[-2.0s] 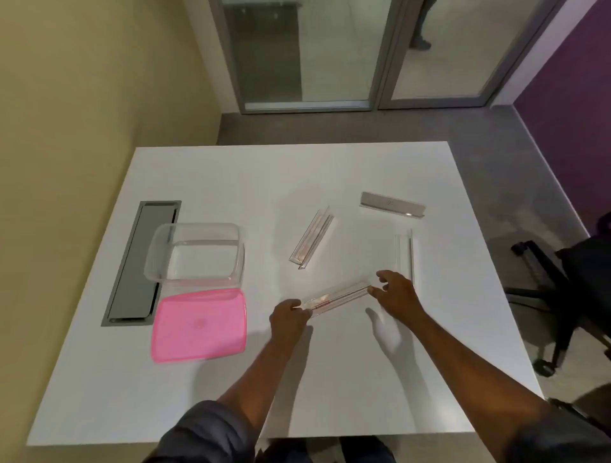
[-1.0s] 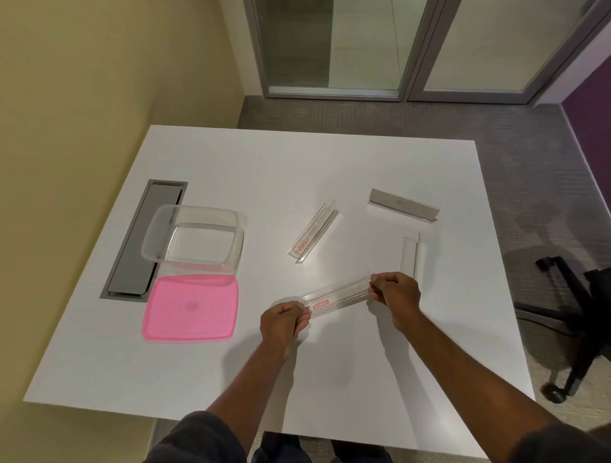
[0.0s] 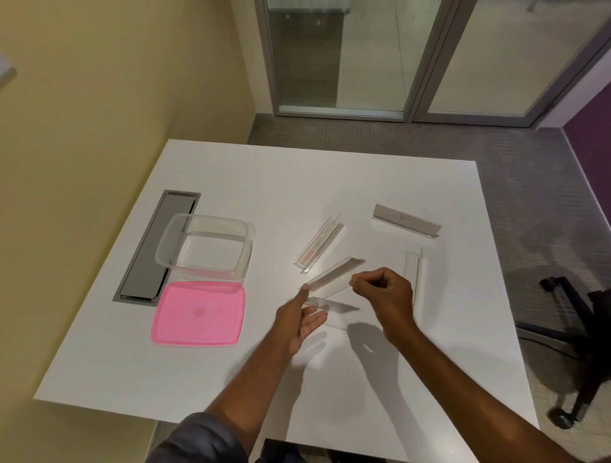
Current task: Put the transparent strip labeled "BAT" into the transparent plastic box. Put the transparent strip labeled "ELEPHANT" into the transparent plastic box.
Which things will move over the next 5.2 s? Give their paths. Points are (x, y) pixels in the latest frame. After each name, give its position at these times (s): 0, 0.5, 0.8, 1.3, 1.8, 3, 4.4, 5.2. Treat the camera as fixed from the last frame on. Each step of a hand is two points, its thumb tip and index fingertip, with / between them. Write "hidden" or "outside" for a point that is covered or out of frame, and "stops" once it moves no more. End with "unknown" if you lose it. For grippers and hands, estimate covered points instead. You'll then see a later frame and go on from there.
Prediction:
transparent strip labeled BAT: (331, 281) (329, 285) (332, 282) (352, 311) (346, 307) (201, 234) (208, 241) (210, 238)
left hand: (311, 289)/(314, 298) (333, 286)/(329, 288) (340, 295)/(324, 274) (341, 322)/(346, 300) (333, 329)/(340, 303) (181, 244)/(191, 222) (186, 244)/(195, 235) (252, 220)/(257, 216)
right hand: (354, 284)/(359, 281) (345, 320)/(347, 318) (353, 323)/(357, 320) (377, 316)/(357, 265) (378, 319)/(359, 291) (230, 246)/(228, 227) (234, 253)/(229, 239) (277, 240)/(284, 230)

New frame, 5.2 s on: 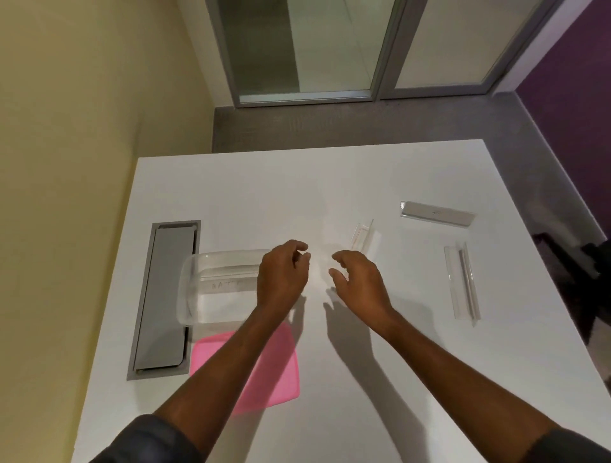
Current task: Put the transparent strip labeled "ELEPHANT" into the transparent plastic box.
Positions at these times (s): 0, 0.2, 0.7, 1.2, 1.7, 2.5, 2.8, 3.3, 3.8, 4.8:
transparent strip labeled ELEPHANT: (363, 241) (363, 241) (361, 253) (376, 254) (374, 244) (374, 263) (375, 288) (345, 294) (275, 293) (236, 280)
left hand: (304, 253)/(305, 247) (335, 269)/(334, 263) (356, 279)/(352, 281) (359, 277)/(366, 276) (376, 264)/(366, 282) (367, 302)/(362, 295) (357, 315)/(355, 295) (327, 321)/(320, 305) (244, 312)/(250, 278) (208, 285)/(213, 275)
right hand: (334, 270)/(336, 256) (360, 286)/(362, 275) (368, 301)/(371, 286) (370, 273)/(369, 275) (374, 278)/(378, 272) (410, 276)/(413, 231) (414, 283)/(391, 253) (377, 295)/(360, 263) (302, 303)/(291, 273) (269, 283)/(257, 274)

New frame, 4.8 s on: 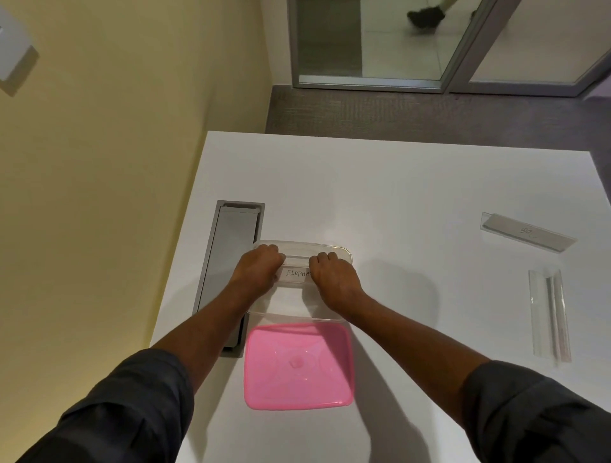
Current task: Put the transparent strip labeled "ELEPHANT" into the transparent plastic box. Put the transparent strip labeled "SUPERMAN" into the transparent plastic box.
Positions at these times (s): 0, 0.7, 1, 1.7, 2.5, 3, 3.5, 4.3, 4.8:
transparent strip labeled ELEPHANT: (295, 271) (295, 274) (312, 275) (285, 270) stops
transparent strip labeled SUPERMAN: (550, 315) (550, 315) (550, 315) (550, 315) (560, 307) (560, 308) (539, 304) (466, 311) (366, 303)
left hand: (271, 273)/(276, 263) (274, 271)/(281, 255) (312, 263)/(313, 246) (511, 311)/(512, 310) (576, 343)/(573, 346) (563, 339)/(571, 337) (563, 336)/(532, 298) (449, 323)/(450, 279) (327, 318)/(344, 294)
right hand: (334, 281)/(322, 270) (332, 280)/(322, 271) (344, 267)/(343, 266) (551, 299)/(542, 301) (578, 348)/(580, 342) (572, 339)/(565, 335) (558, 356)/(561, 328) (519, 352)/(503, 308) (417, 333)/(400, 291)

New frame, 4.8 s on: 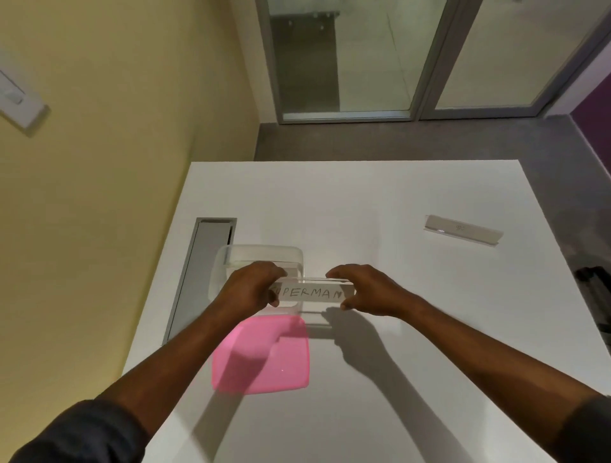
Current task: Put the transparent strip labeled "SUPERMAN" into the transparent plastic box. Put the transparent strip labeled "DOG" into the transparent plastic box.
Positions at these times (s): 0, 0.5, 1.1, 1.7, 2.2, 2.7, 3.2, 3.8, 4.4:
transparent strip labeled SUPERMAN: (311, 291) (260, 274) (255, 270) (264, 272) (278, 271) stops
left hand: (270, 300)/(285, 280) (224, 273)/(237, 260) (229, 270)/(234, 263) (259, 263)/(258, 254) (350, 247)/(350, 245) (427, 227)/(420, 224) (436, 221)/(433, 218) (432, 239)/(434, 240) (434, 262)/(439, 263)
right hand: (344, 308)/(332, 275) (296, 281)/(284, 262) (290, 271)/(281, 264) (282, 273)/(280, 259) (391, 274)/(396, 263) (494, 256)/(501, 250) (500, 252)/(509, 251) (508, 234)/(516, 227) (459, 236)/(469, 224)

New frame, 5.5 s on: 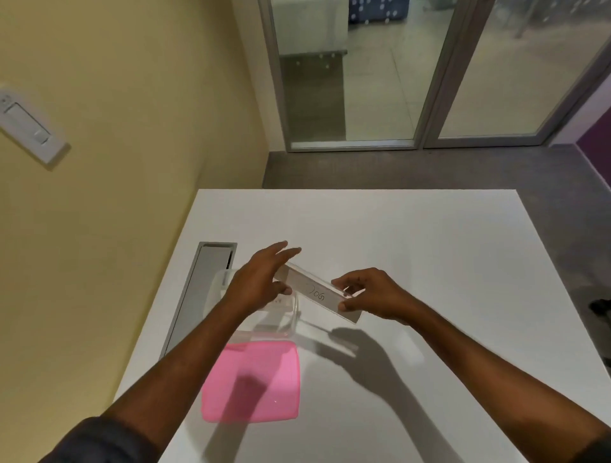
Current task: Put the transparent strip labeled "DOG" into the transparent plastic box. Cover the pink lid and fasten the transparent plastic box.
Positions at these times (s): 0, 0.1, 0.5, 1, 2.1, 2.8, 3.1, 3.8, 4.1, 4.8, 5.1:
transparent strip labeled DOG: (318, 292) (303, 296) (259, 290) (252, 293) (254, 299) (254, 299) (254, 299) hidden hidden hidden hidden
pink plastic lid: (251, 381) (251, 381) (251, 381) (251, 381) (251, 381) (250, 382) (256, 381) (248, 315) (242, 295) stops
left hand: (286, 292)/(293, 249) (268, 296)/(280, 264) (223, 290)/(231, 277) (220, 288)/(223, 286) (183, 306)/(193, 315) (201, 380)/(208, 374) (203, 380)/(206, 378) (192, 331)/(197, 333) (195, 307)/(195, 303) (203, 305)/(204, 303) (204, 308)/(203, 309)
right hand: (340, 309)/(331, 288) (327, 309)/(317, 286) (278, 298)/(271, 278) (275, 292)/(268, 282) (301, 301)/(300, 294) (302, 371)/(301, 370) (316, 366)/(306, 365) (303, 310)/(300, 309) (291, 300)/(290, 295) (291, 307)/(296, 301) (289, 311)/(296, 313)

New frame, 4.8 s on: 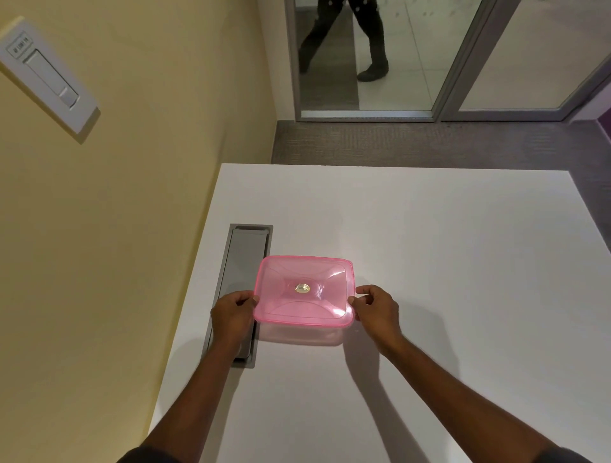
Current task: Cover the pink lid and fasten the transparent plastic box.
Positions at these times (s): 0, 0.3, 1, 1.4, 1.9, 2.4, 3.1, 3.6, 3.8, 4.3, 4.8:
left hand: (255, 298)/(256, 295) (257, 301)/(254, 301) (257, 307)/(253, 302) (255, 308)/(252, 300) (282, 288)/(269, 261) (300, 279)/(285, 253) (242, 278)/(251, 300) (241, 275)/(248, 295) (246, 261)/(247, 277) (253, 263)/(254, 287) (253, 262)/(256, 288)
right hand: (353, 299)/(357, 293) (350, 304)/(357, 306) (344, 310)/(352, 324) (344, 315)/(350, 323) (344, 313)/(350, 320) (346, 316)/(348, 327) (348, 317)/(348, 333) (345, 318)/(349, 330) (348, 289)/(361, 301) (339, 240)/(344, 259) (336, 250)/(340, 253)

